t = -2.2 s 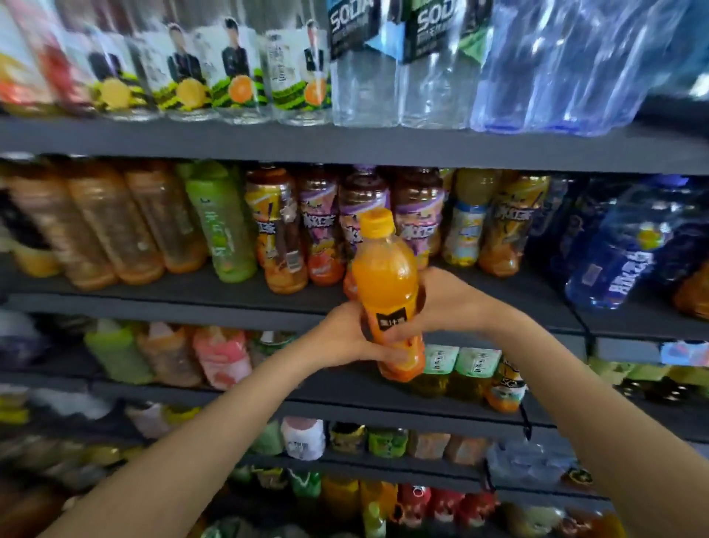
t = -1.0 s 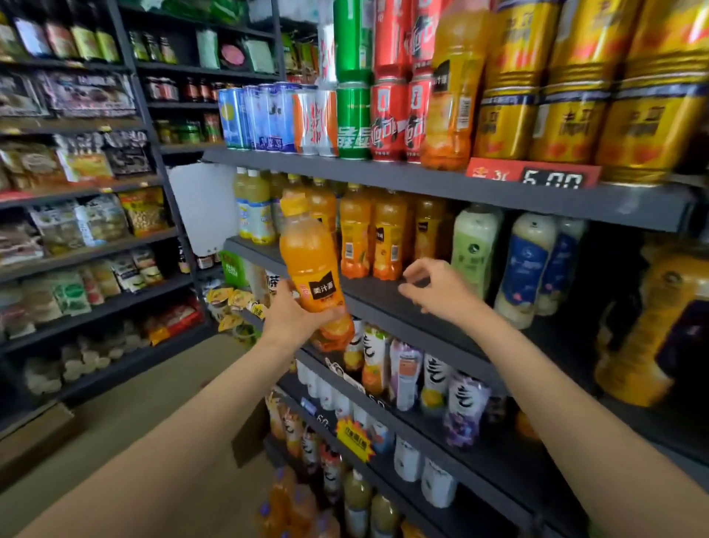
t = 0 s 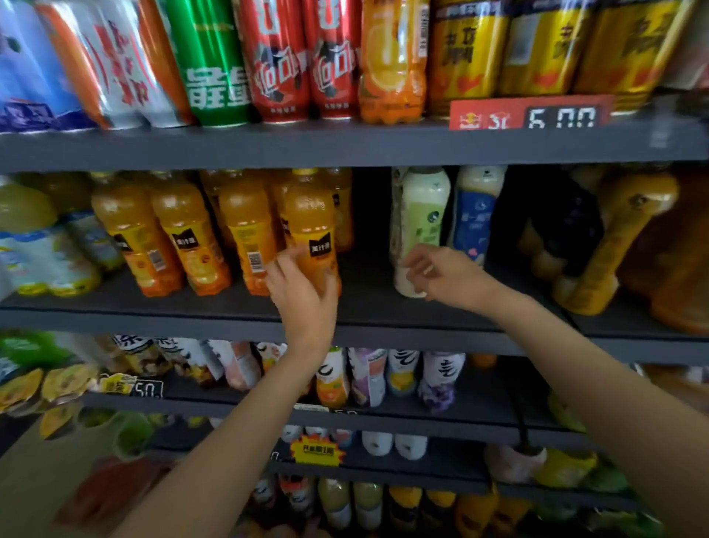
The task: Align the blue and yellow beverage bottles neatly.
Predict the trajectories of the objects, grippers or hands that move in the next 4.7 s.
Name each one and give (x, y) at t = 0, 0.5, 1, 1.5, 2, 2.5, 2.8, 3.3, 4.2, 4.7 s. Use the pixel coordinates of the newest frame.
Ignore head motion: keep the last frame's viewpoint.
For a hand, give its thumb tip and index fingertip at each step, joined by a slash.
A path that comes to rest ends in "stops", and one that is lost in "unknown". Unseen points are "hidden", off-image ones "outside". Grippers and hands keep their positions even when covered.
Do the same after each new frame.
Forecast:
left hand: (326, 272)/(303, 254) outside outside outside outside outside outside outside outside outside
right hand: (408, 274)/(400, 265) outside outside outside outside outside outside outside outside outside

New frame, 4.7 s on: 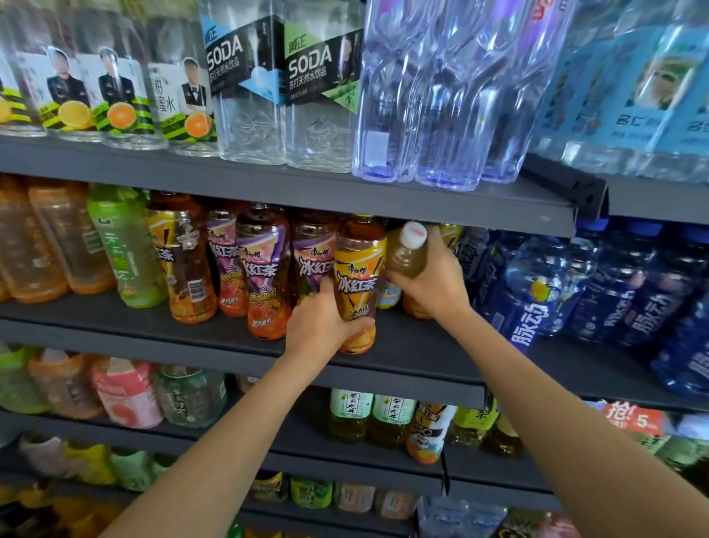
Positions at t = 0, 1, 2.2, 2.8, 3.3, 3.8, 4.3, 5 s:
yellow-capped iced tea bottle: (358, 282) (376, 276) stops
pale yellow drink bottle with blue-white label: (400, 264) (180, 315) outside outside outside outside outside hidden
left hand: (373, 314)/(333, 282) (177, 316)/(173, 298) outside outside outside outside outside outside/(20, 382)
right hand: (385, 271)/(409, 233) (122, 307)/(150, 214) outside outside outside outside outside outside/(16, 512)

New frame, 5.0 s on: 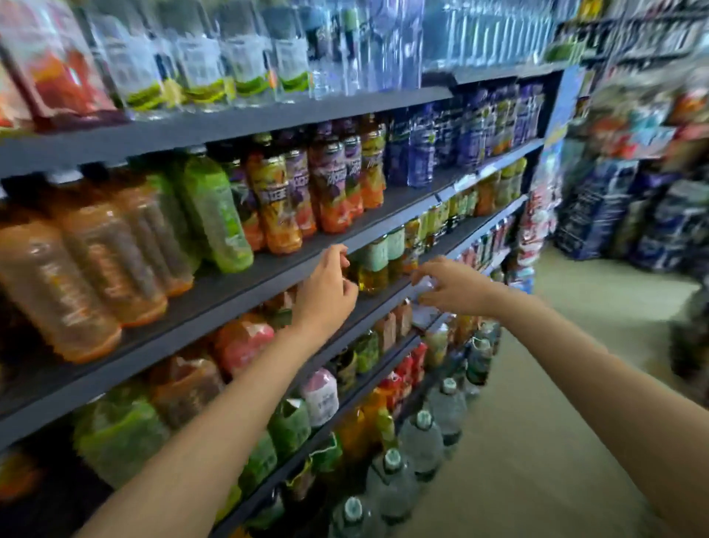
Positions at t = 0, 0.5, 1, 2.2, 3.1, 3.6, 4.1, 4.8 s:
white-capped iced tea bottle: hidden (482, 126) (482, 126) (448, 138) (397, 152) (391, 152) stops
left hand: (346, 276)/(346, 249) (479, 169)/(476, 152) (481, 153)/(478, 137) (453, 157)/(438, 135) (410, 171)/(391, 158) (399, 176)/(386, 162) (403, 171)/(394, 158) (488, 139)/(485, 129)
right hand: (413, 288)/(408, 277) (529, 167)/(527, 161) (490, 113)/(497, 90) (470, 129)/(462, 87) (417, 175)/(397, 155) (403, 178)/(390, 168) (398, 176)/(387, 176) (506, 120)/(501, 116)

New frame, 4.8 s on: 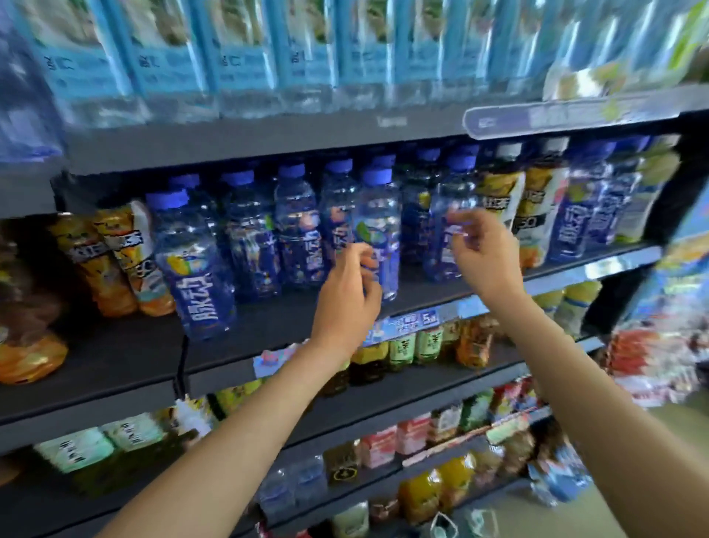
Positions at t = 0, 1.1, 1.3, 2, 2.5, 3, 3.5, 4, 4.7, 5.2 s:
white-capped iced tea bottle: (500, 197) (422, 243) (248, 268) (133, 279) (131, 265) stops
white-capped iced tea bottle: (539, 203) (539, 203) (539, 203) hidden hidden (543, 202) (523, 210) (418, 208) (94, 304) (100, 288)
left hand: (370, 275)/(372, 250) (441, 284)/(407, 259) (304, 307)/(275, 276) (152, 286)/(117, 279) (244, 263)/(236, 242) (507, 234)/(505, 209) (495, 260)/(485, 225) (458, 280)/(417, 241) (123, 377)/(91, 335) (134, 348)/(96, 335)
right hand: (453, 234)/(451, 219) (412, 282)/(423, 228) (250, 324)/(254, 239) (135, 282)/(122, 238) (299, 241)/(296, 213) (541, 196)/(571, 184) (505, 228)/(531, 211) (430, 250)/(433, 200) (35, 370)/(108, 298) (95, 340)/(142, 287)

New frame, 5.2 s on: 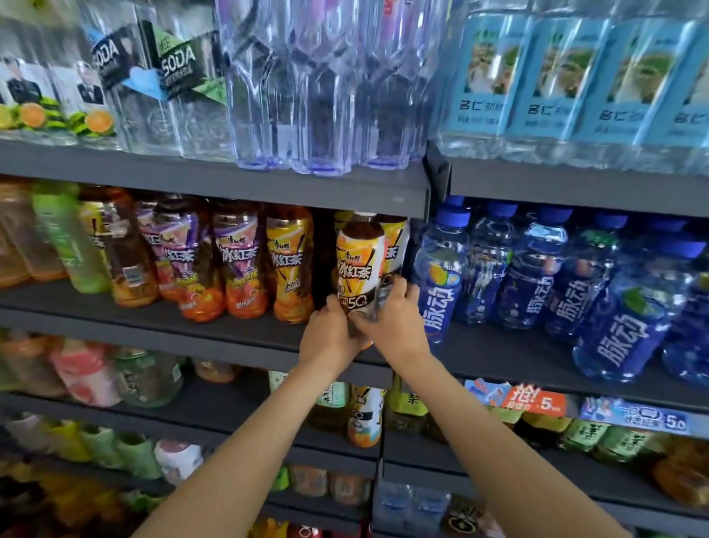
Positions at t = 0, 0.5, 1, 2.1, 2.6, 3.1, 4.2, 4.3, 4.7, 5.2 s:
yellow-capped iced tea bottle: (684, 471) (684, 471) (684, 471) (707, 468) (657, 479) (366, 318) (321, 268) (320, 266) (317, 261) (317, 261)
left hand: (365, 329)/(340, 306) (370, 315)/(345, 295) (494, 424)/(502, 399) (691, 524)/(670, 480) (667, 526)/(637, 488) (385, 332)/(358, 314) (325, 301)/(298, 281) (326, 300)/(298, 278) (300, 386)/(306, 368) (278, 413)/(287, 396)
right hand: (351, 313)/(388, 281) (380, 316)/(385, 294) (522, 370)/(506, 368) (705, 465)/outside outside/(695, 466) (359, 370)/(374, 282) (335, 303)/(340, 304) (332, 307)/(338, 307) (368, 412)/(389, 417) (350, 399)/(383, 390)

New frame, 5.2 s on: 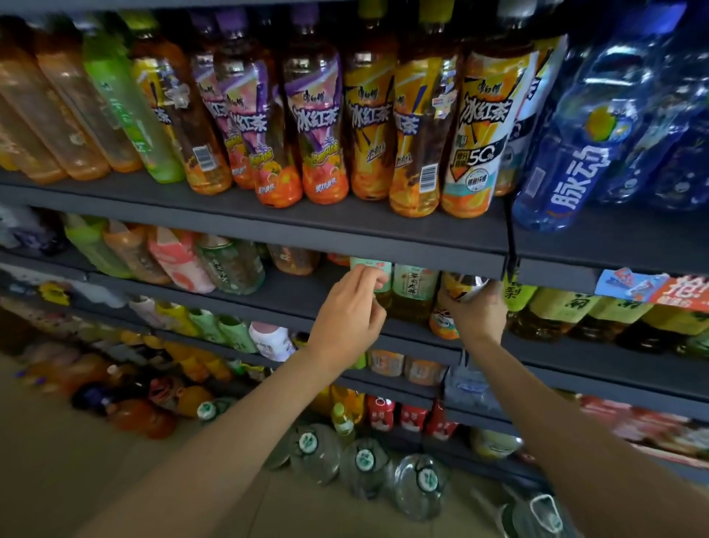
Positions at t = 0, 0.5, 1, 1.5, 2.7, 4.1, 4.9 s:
yellow-capped iced tea bottle: (423, 114) (423, 114) (421, 108) (420, 118) (417, 129) hidden hidden
white-capped iced tea bottle: (454, 304) (483, 256) (498, 150) (496, 148) (518, 145) hidden hidden
left hand: (373, 300)/(381, 284) (425, 213)/(431, 188) (438, 184)/(431, 142) (422, 176)/(406, 138) (502, 218)/(478, 185) outside outside
right hand: (440, 292)/(477, 284) (455, 275)/(502, 231) (470, 131)/(530, 107) (456, 166)/(513, 149) (497, 197)/(535, 199) outside outside

